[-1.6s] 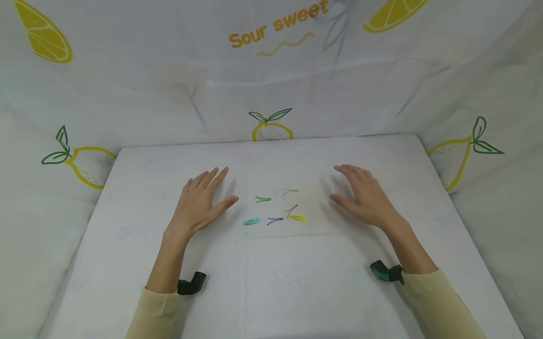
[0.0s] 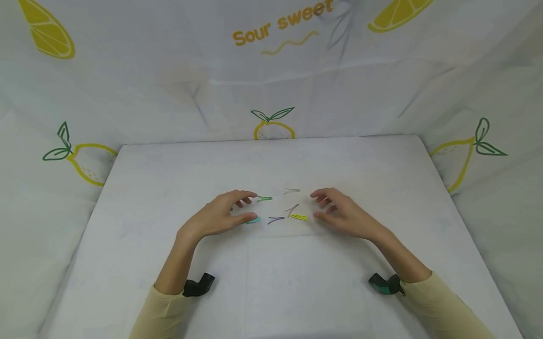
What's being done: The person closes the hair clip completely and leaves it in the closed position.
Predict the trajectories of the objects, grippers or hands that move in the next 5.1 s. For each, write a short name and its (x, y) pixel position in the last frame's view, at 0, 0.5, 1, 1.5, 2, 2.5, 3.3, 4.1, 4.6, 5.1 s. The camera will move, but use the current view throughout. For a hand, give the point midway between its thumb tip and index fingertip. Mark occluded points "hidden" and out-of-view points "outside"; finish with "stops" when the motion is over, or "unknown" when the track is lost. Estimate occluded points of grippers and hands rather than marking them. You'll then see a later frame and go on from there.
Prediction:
left hand: (262, 208) (269, 214) (276, 217) (287, 223) (292, 221) (295, 218) (299, 219) (299, 218) (300, 217) (300, 213)
right hand: (320, 207) (316, 211) (313, 214) (312, 217) (311, 217) (311, 218) (312, 219) (311, 219) (313, 215) (312, 210)

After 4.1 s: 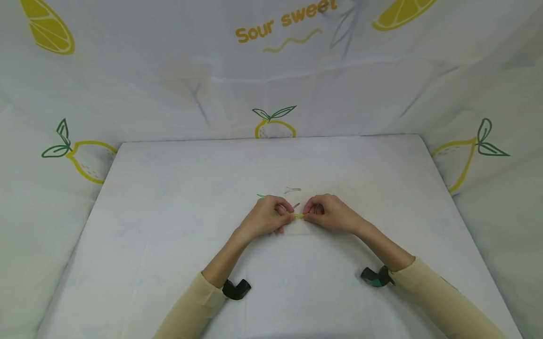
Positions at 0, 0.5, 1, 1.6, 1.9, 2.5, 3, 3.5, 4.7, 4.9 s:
yellow hair clip: (299, 216) (300, 214) (300, 209) (298, 204) (299, 204) (299, 207) (300, 206) (301, 206) stops
right hand: (312, 218) (314, 215) (313, 210) (311, 207) (311, 207) (312, 209) (312, 209) (314, 209) stops

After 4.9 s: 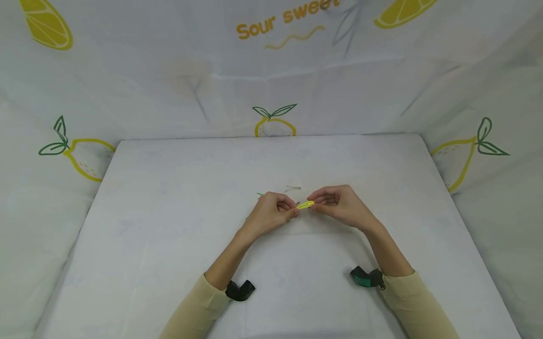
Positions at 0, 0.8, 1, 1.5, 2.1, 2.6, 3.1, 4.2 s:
right hand: (318, 206) (317, 213) (316, 215) (314, 217) (314, 217) (314, 218) (314, 218) (313, 209)

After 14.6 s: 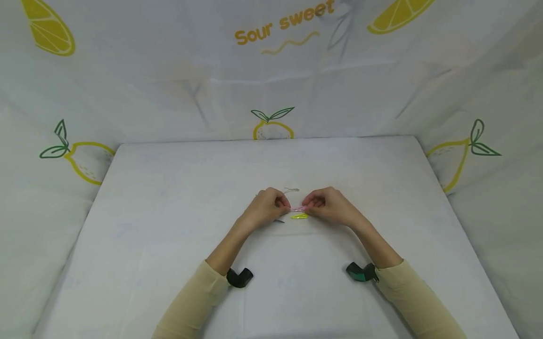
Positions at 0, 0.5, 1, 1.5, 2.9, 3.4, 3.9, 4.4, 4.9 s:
left hand: (295, 211) (294, 209) (292, 203) (290, 194) stops
right hand: (312, 210) (311, 205) (310, 200) (308, 193) stops

